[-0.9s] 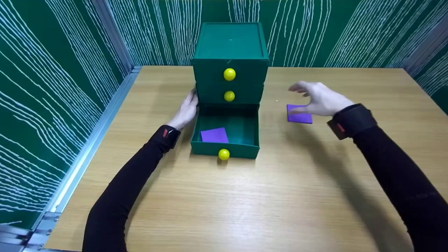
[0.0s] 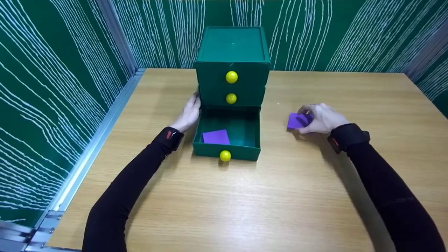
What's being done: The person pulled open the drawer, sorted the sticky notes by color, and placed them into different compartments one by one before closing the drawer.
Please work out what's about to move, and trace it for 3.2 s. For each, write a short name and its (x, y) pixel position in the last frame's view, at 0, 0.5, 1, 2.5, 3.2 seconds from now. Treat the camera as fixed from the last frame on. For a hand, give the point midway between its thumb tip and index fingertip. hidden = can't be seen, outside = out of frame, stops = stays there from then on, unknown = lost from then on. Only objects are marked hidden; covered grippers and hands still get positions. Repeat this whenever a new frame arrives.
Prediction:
purple sticky note pad: (300, 122) (286, 119) (255, 124) (236, 130) (236, 130)
green drawer with yellow knob: (227, 138) (227, 138) (227, 138) (227, 138) (230, 125)
right hand: (308, 122) (296, 121) (266, 127) (262, 151) (266, 129)

